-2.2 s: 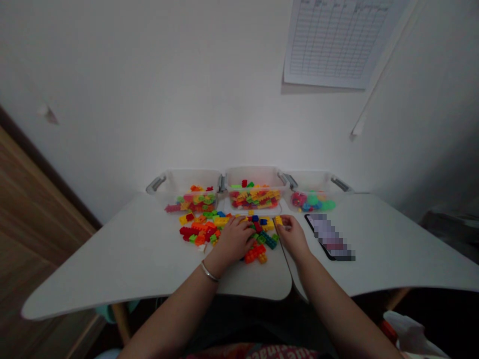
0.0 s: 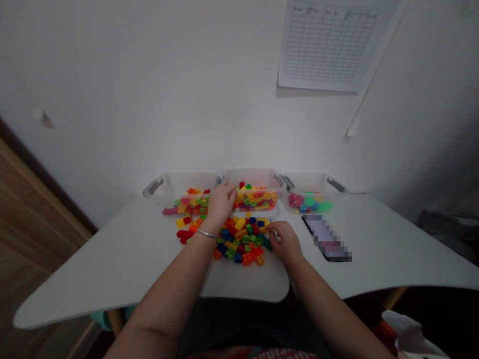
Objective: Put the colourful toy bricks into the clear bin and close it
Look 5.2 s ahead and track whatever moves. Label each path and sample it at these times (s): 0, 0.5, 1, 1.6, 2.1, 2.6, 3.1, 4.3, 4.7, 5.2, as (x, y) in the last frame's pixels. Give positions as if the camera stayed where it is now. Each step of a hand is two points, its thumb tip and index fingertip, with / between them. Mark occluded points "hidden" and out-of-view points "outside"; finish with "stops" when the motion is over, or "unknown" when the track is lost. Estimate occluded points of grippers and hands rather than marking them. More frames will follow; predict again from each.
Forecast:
long yellow toy brick: (240, 223) (240, 223) (240, 223) (241, 220) (244, 212) (229, 177) (232, 188) stops
small yellow toy brick: hidden hidden hidden hidden hidden hidden hidden (268, 227) (268, 227) (274, 220)
left hand: (234, 191)/(239, 187) (232, 201)/(239, 194) (233, 221)/(236, 220) (237, 225)/(235, 226) (236, 217)/(238, 217) (223, 186)/(226, 182) (230, 190)/(233, 187) (235, 230)/(239, 223) (230, 227)/(234, 224) (228, 225)/(232, 222)
right hand: (271, 231)/(265, 231) (273, 230)/(268, 227) (273, 230)/(268, 227) (272, 230)/(267, 228) (273, 231)/(268, 229) (273, 231)/(267, 230) (273, 231)/(267, 231) (272, 232)/(267, 224) (272, 230)/(269, 227) (276, 221)/(276, 218)

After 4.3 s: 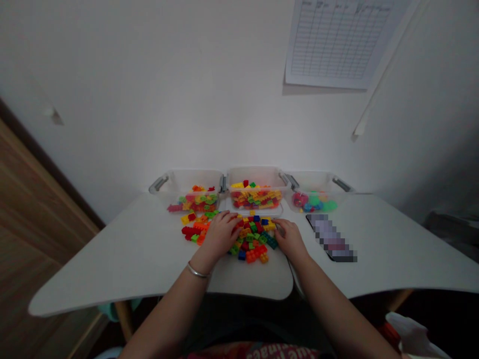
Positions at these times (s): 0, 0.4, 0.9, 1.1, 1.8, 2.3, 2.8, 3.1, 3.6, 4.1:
small yellow toy brick: (272, 225) (272, 225) (278, 218) (282, 211) (276, 183) hidden hidden hidden hidden hidden
left hand: (239, 227)/(243, 221) (234, 224)/(238, 222) (232, 222)/(236, 220) (229, 220)/(233, 214) (231, 225)/(233, 217) stops
right hand: (276, 230)/(271, 222) (276, 228)/(273, 225) (280, 220)/(280, 217) (284, 212)/(286, 209) (278, 183)/(275, 181) (279, 185)/(272, 185) (268, 219)/(264, 217) (265, 224)/(263, 215) (263, 224)/(261, 219) (265, 222)/(262, 219)

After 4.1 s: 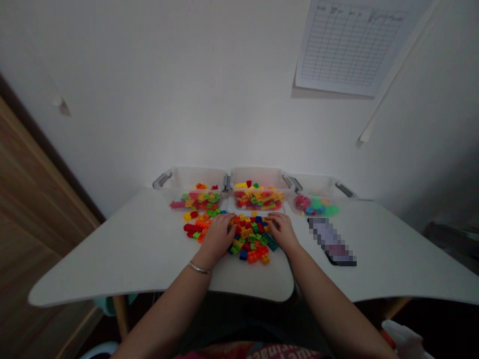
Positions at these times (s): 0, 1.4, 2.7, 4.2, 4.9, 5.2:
yellow toy brick: (268, 220) (273, 224) (280, 188) hidden hidden hidden
lime green toy brick: (275, 234) (275, 234) (275, 234) (274, 230) (280, 226) (284, 216)
right hand: (269, 223)/(265, 220) (275, 227)/(273, 222) (279, 200)/(281, 184) (273, 225)/(269, 220) (281, 231)/(274, 222) (283, 219)/(284, 216)

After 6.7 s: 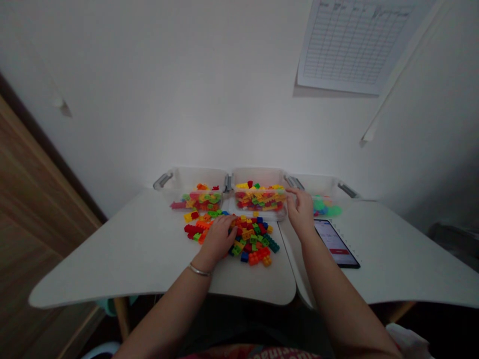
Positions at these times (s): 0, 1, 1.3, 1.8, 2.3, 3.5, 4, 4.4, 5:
orange-yellow toy brick: (270, 229) (270, 229) (272, 229) (290, 195) (279, 185) hidden hidden hidden hidden
small blue toy brick: (265, 225) (265, 225) (265, 225) (265, 225) (265, 225) (267, 224) (268, 226) (268, 226) (288, 191)
right hand: (289, 197)/(285, 192) (269, 231)/(265, 223) (271, 230)/(267, 224) (290, 198)/(286, 192) (281, 191)/(276, 182) (271, 228)/(265, 221) (271, 230)/(266, 223) (270, 230)/(266, 225) (290, 195)/(289, 191)

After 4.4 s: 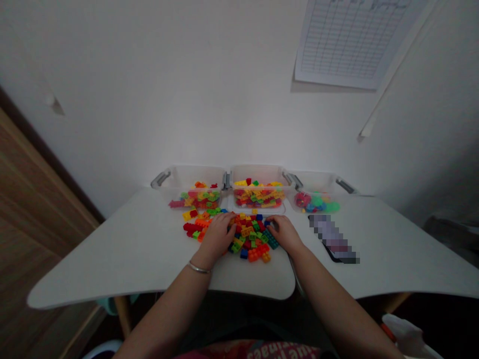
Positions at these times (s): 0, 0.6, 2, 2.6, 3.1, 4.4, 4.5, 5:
small blue toy brick: (267, 222) (287, 187) hidden hidden hidden hidden hidden hidden
small blue toy brick: (259, 217) (259, 217) (261, 217) (263, 219) (264, 220) (286, 184) stops
right hand: (269, 226)/(265, 222) (289, 192)/(287, 188) (264, 219)/(260, 214) (267, 222)/(263, 222) (269, 222)/(265, 217) (282, 183)/(279, 179) stops

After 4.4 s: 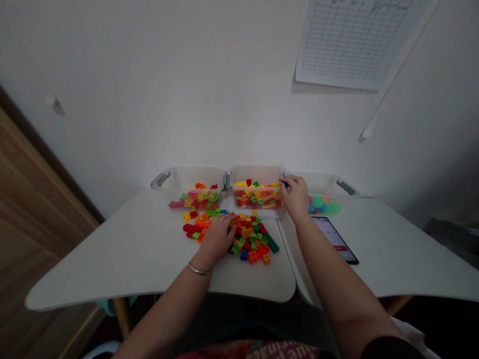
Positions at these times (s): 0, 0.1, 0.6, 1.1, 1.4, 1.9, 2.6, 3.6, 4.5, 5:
small lime green toy brick: hidden hidden hidden hidden hidden hidden hidden (256, 223) (210, 183) (209, 187)
left hand: (234, 226)/(237, 217) (234, 226)/(237, 218) (233, 226)/(237, 218) (234, 226)/(237, 218) (234, 225)/(237, 217) (235, 226)/(238, 217) (235, 225)/(238, 217) (243, 222)/(246, 217) (208, 187)/(208, 187) (208, 190)/(205, 190)
right hand: (282, 184)/(279, 180) (283, 184)/(280, 180) (283, 181)/(282, 180) (292, 181)/(290, 181) (276, 211)/(273, 210) (273, 223)/(259, 218) (269, 225)/(266, 222) (260, 225)/(257, 219) (266, 225)/(261, 214) (267, 225)/(262, 215)

